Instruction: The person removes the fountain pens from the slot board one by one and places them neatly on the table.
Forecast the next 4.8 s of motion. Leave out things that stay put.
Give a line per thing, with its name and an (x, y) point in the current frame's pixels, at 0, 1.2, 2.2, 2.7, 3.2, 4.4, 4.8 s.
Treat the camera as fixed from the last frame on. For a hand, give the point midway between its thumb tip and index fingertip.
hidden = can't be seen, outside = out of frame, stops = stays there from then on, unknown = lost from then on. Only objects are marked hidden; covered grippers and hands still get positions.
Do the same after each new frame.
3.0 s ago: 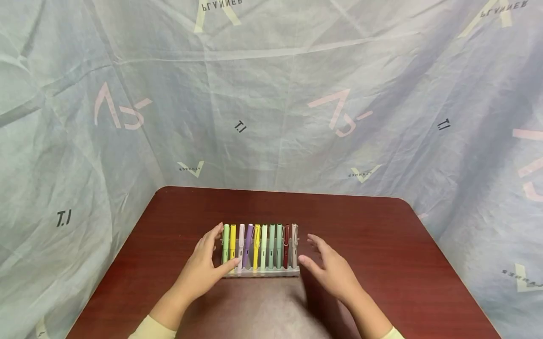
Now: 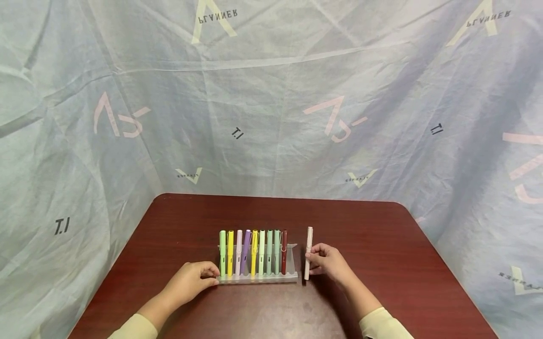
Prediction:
pale pink fountain pen: (308, 252) (302, 267) (307, 281) stops
dark red fountain pen: (284, 251) (284, 251) (284, 251) (284, 252) (292, 247) (306, 266) (307, 267)
right hand: (309, 255) (304, 269) (291, 256) (287, 257) (295, 249) (308, 266) (309, 267)

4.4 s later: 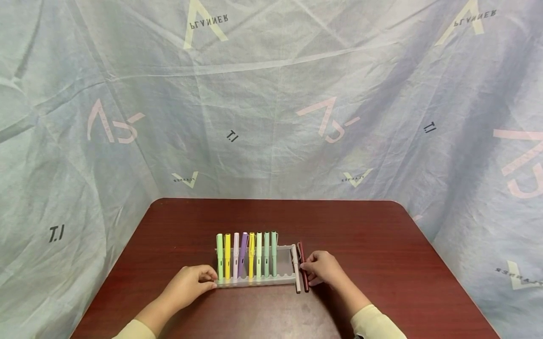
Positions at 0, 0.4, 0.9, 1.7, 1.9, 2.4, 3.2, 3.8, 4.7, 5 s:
sage green fountain pen: (274, 254) (274, 254) (274, 254) (274, 254) (274, 255) (274, 254) (286, 249) (302, 250) (309, 269) (309, 269)
right hand: (306, 268) (307, 268) (306, 259) (280, 258) (278, 259) (277, 260) (288, 251) (303, 252) (312, 268) (312, 269)

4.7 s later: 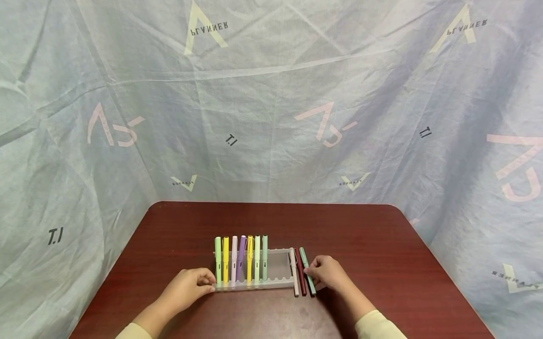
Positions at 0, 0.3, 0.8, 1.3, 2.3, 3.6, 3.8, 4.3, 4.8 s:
sage green fountain pen: (265, 258) (265, 258) (265, 258) (265, 258) (265, 258) (283, 258) (287, 259) (299, 259) (314, 264)
right hand: (310, 272) (310, 272) (308, 272) (299, 259) (268, 262) (285, 261) (289, 261) (301, 260) (316, 265)

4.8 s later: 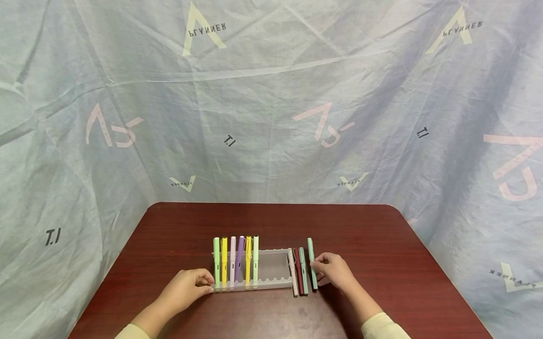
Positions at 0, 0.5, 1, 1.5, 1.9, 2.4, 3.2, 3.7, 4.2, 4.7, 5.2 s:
sage green fountain pen: (312, 264) (311, 268) (308, 268) (305, 274) stops
pale mint fountain pen: (255, 258) (255, 258) (255, 258) (255, 258) (255, 258) (255, 258) (256, 259) (262, 255) (273, 260) (282, 260) (294, 260)
right hand: (314, 265) (314, 271) (312, 271) (313, 265) (296, 258) (265, 262) (258, 264) (264, 258) (275, 262) (285, 262) (297, 261)

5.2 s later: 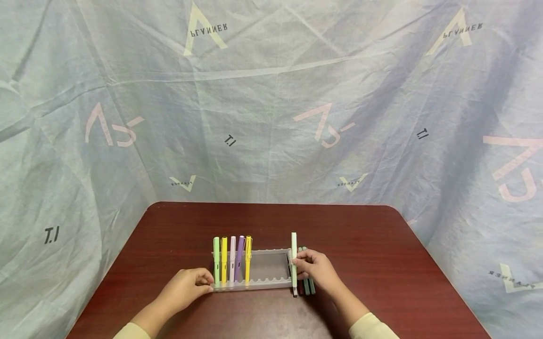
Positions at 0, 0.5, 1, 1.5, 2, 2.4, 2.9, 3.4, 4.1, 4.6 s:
pale mint fountain pen: (294, 260) (313, 259) (314, 269) (313, 269) (311, 269) (307, 267) stops
right hand: (296, 261) (314, 259) (317, 270) (317, 271) (316, 270) (314, 258) (284, 259) (262, 261) (250, 265) (250, 266)

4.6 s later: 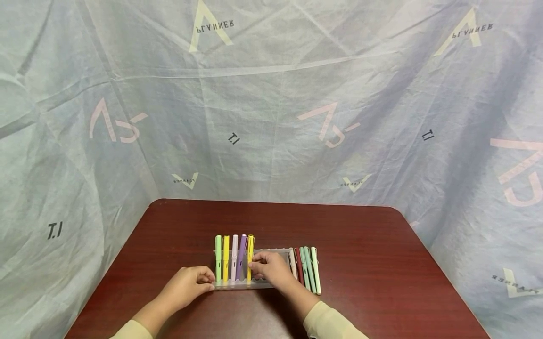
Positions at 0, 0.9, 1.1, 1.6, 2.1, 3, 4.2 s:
yellow fountain pen: (250, 258) (261, 257) (267, 258) (279, 261) (291, 259) (318, 260) (323, 270)
right hand: (252, 265) (263, 262) (269, 263) (282, 265) (292, 264) (320, 262) (326, 273)

